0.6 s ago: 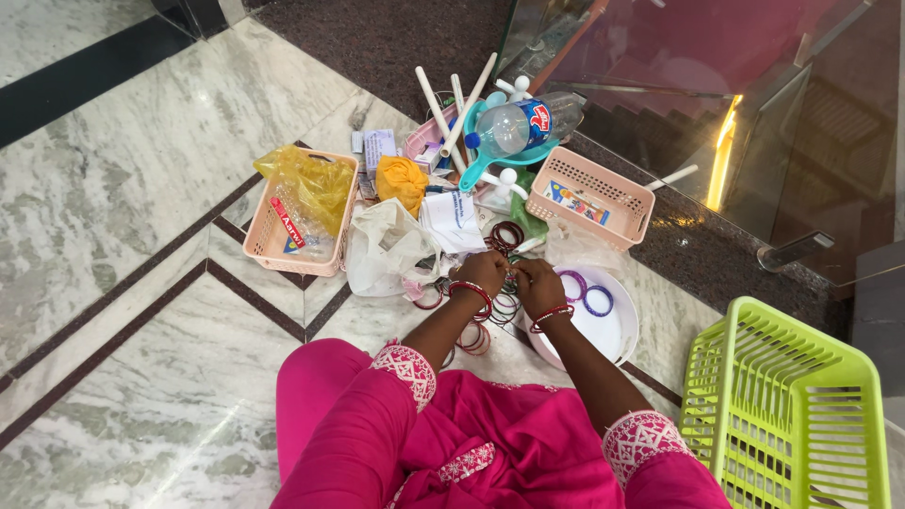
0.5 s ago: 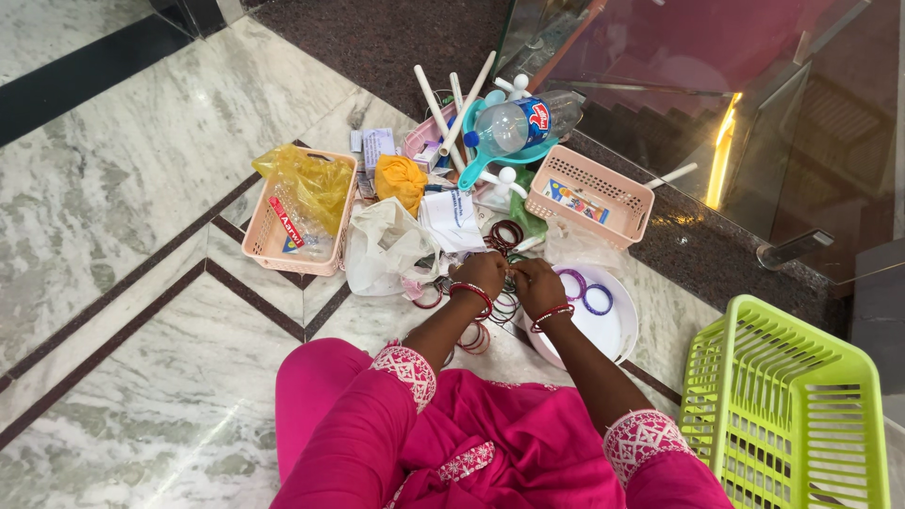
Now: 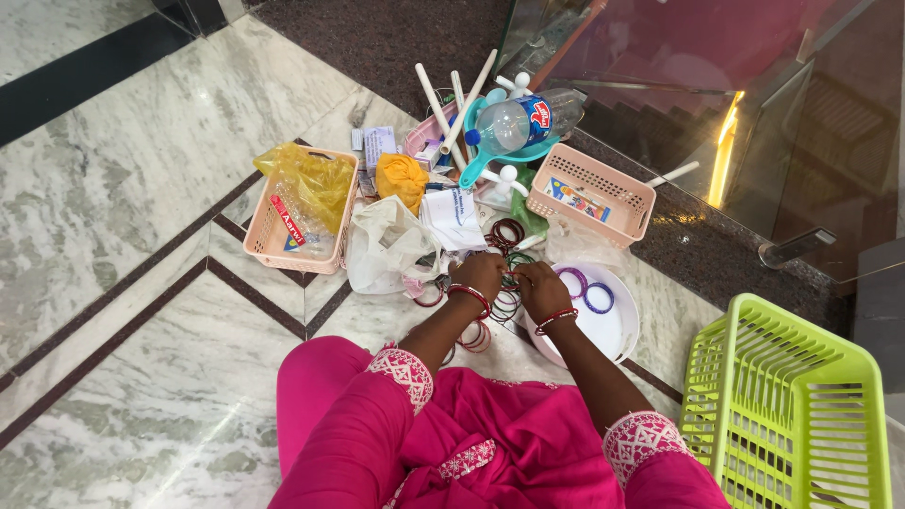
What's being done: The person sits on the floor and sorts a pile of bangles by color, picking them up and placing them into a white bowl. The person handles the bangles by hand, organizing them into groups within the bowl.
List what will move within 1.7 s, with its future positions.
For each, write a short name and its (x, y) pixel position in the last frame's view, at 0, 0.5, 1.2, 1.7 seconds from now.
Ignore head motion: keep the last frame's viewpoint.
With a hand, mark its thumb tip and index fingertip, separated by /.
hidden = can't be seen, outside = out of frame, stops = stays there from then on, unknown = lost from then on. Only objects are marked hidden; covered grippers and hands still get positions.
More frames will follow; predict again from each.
thin red bangles: (509, 273) (509, 274) (522, 275) (555, 287)
thin red bangle: hidden hidden (495, 276) (542, 303)
left hand: (497, 272)/(502, 273) (502, 270)/(503, 269) (495, 265)/(496, 263) (535, 280)/(539, 277)
right hand: (519, 276)/(518, 271) (521, 278)/(519, 273) (532, 280)/(534, 272) (572, 294)/(574, 292)

